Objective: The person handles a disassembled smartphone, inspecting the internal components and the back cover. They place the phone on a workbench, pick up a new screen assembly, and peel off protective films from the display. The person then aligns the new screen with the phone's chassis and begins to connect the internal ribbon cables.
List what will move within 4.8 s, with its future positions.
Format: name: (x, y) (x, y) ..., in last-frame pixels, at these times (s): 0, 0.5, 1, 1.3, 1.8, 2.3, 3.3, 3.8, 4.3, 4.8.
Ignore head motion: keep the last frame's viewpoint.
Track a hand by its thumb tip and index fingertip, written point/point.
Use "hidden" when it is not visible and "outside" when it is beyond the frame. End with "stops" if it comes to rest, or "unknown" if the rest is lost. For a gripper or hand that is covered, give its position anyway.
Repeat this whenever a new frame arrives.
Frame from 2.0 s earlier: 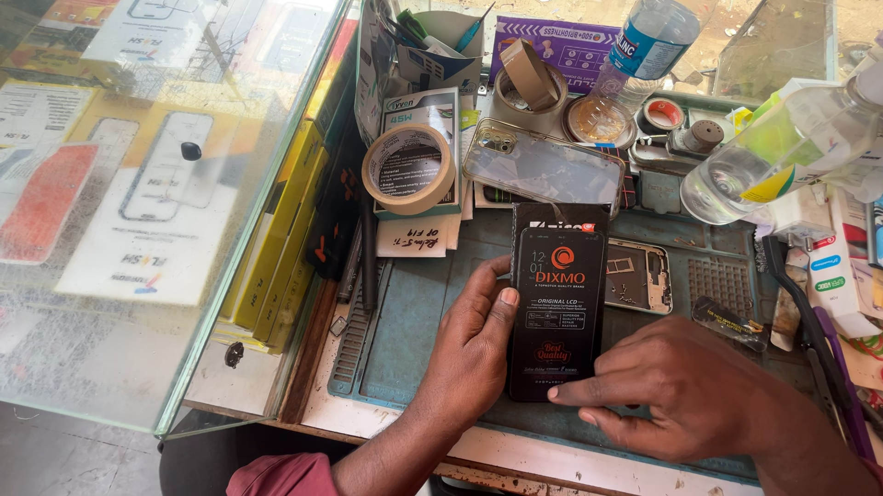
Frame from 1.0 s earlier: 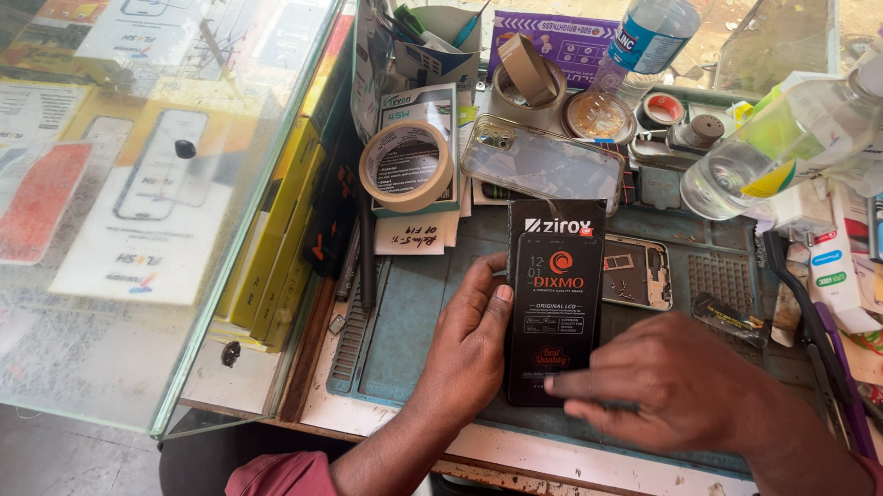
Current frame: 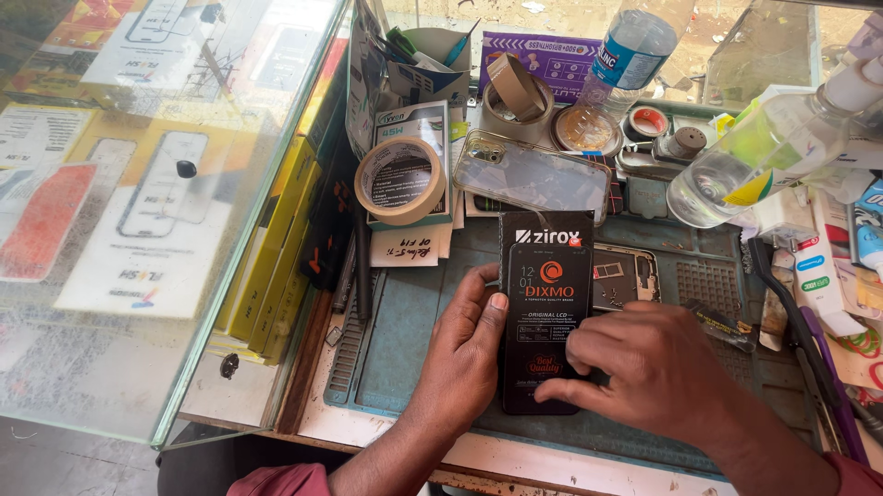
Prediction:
smartphone chassis with DIXMO screen: (544, 328) (544, 330) (554, 331) (549, 329) (542, 321) (540, 320) (527, 293) (553, 318) (562, 374) (560, 371)
black Zirox package: (545, 310) (544, 313) (547, 312) (538, 311) (528, 302) (519, 297) (523, 293) (536, 312) (545, 370) (543, 371)
left hand: (501, 295)/(513, 273) (500, 298)/(514, 276) (504, 306)/(507, 267) (499, 312)/(490, 266) (489, 307)/(485, 262) (490, 313)/(475, 260) (500, 318)/(490, 270) (485, 325)/(492, 300) (476, 392)/(445, 352) (508, 407)/(492, 297)
right hand: (545, 387)/(602, 364) (557, 345)/(603, 337) (568, 323)/(605, 333) (576, 343)/(581, 295) (572, 332)/(569, 269) (539, 433)/(573, 246) (574, 413)/(567, 251) (571, 409)/(569, 260) (606, 451)/(563, 314) (606, 447)/(577, 321)

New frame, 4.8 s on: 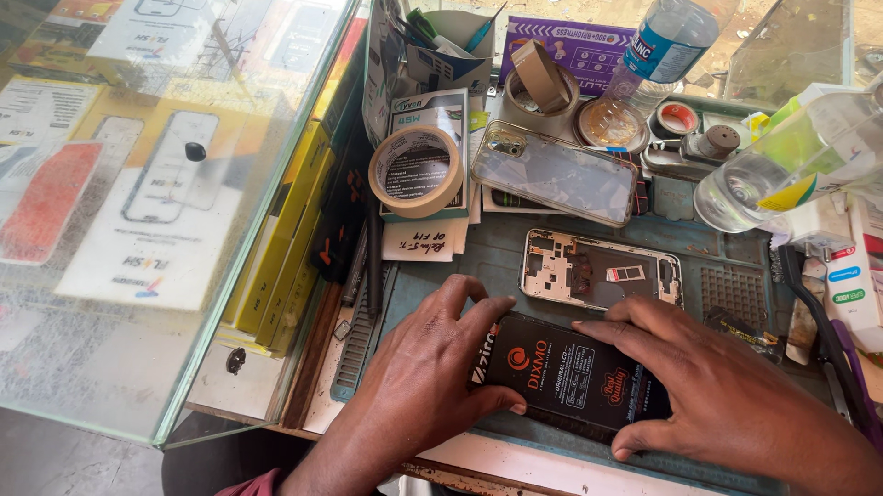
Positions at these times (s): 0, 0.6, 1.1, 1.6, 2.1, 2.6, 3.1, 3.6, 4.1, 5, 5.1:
smartphone chassis with DIXMO screen: (574, 378) (574, 383) (575, 391) (579, 366) (577, 339) (582, 362) (609, 384) stops
black Zirox package: (557, 378) (558, 384) (556, 387) (535, 382) stops
silver battery with yellow edge: hidden hidden hidden hidden (604, 338) (604, 368) (621, 397) (624, 397) (626, 397) (604, 411) (604, 411)
left hand: (519, 414)/(507, 299) (518, 418)/(512, 315) (528, 412)/(515, 323) (510, 328)/(516, 299) (468, 313)/(533, 283) (532, 355)/(549, 295) (573, 389)/(580, 321) (576, 392)/(582, 318) (582, 397)/(586, 317) (577, 390)/(581, 316) (574, 391)/(579, 317)
right hand: (617, 457)/(591, 325) (593, 400)/(598, 342) (602, 402)/(586, 377) (616, 381)/(604, 345) (618, 376)/(608, 346) (588, 384)/(596, 350) (597, 386)/(598, 365) (598, 392)/(596, 367) (603, 391)/(603, 366) (594, 377)/(597, 348) (595, 379)/(599, 348)

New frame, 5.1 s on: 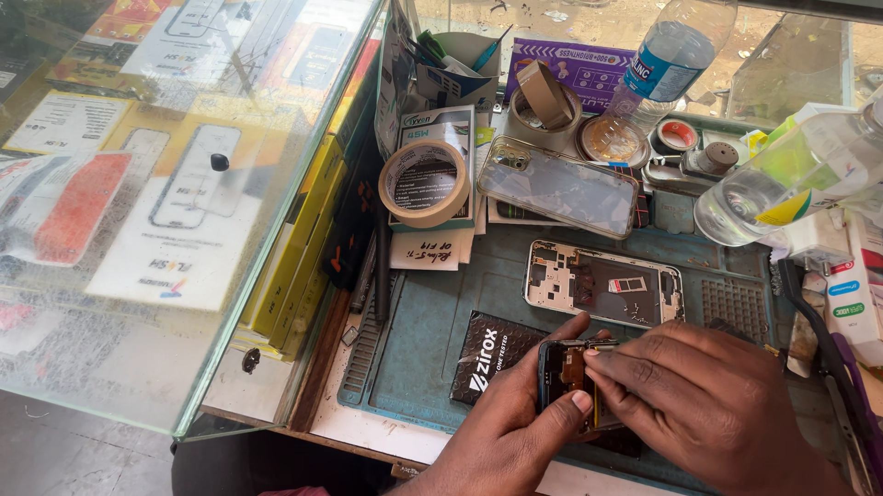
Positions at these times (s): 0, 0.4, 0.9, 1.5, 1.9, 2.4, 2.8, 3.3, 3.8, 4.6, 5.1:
smartphone chassis with DIXMO screen: (607, 389) (602, 386) (592, 373) (566, 362) (568, 364) (566, 359) (547, 393) (545, 391) (553, 392) (558, 392) (545, 394)
silver battery with yellow edge: (607, 409) (610, 395) (615, 378) (589, 366) (593, 369) (623, 339) (782, 312) (740, 384) (756, 360) stops
left hand: (579, 392)/(584, 323) (580, 393)/(583, 325) (550, 362)/(565, 304) (525, 346)/(541, 290) (529, 345)/(548, 294) (514, 340)/(541, 293) (504, 362)/(541, 321) (504, 358)/(544, 320) (506, 359)/(542, 319) (497, 360)/(498, 313) (488, 356)/(478, 329)
right hand: (599, 383)/(602, 352) (596, 385)/(598, 350) (604, 375)/(604, 320) (597, 384)/(599, 313) (611, 336)/(618, 320) (686, 311)/(690, 301) (807, 279)/(798, 267) (725, 352)/(713, 338) (621, 373)/(604, 345) (590, 383)/(581, 360) (582, 383)/(581, 353)

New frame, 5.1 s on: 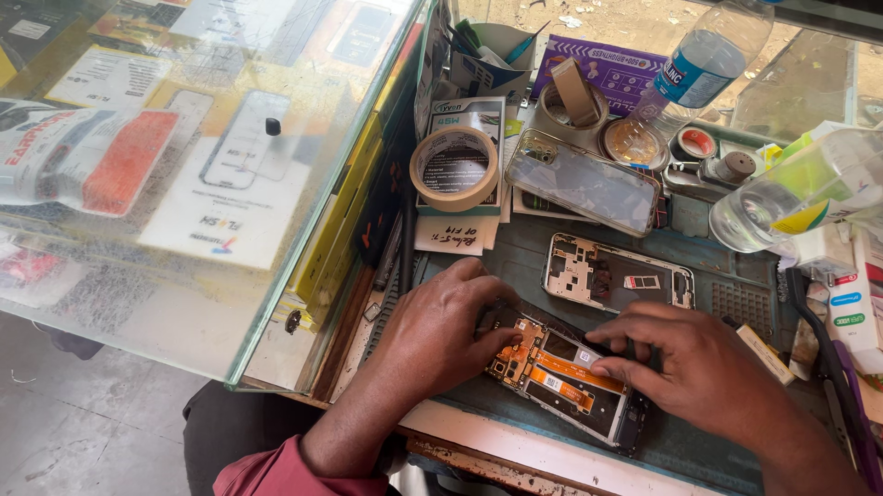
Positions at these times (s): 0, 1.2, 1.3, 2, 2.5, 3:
smartphone chassis with DIXMO screen: (563, 378) (530, 367) (530, 368) (529, 363) (548, 366) (587, 369)
left hand: (512, 337)/(503, 310) (495, 337)/(479, 303) (494, 337)/(479, 303) (498, 338)/(482, 306) (504, 338)/(485, 310) (610, 420)/(610, 402)
right hand: (599, 370)/(597, 342) (517, 377)/(534, 366) (519, 376)/(536, 367) (532, 390)/(525, 365) (581, 408)/(584, 394) (627, 434)/(629, 405)

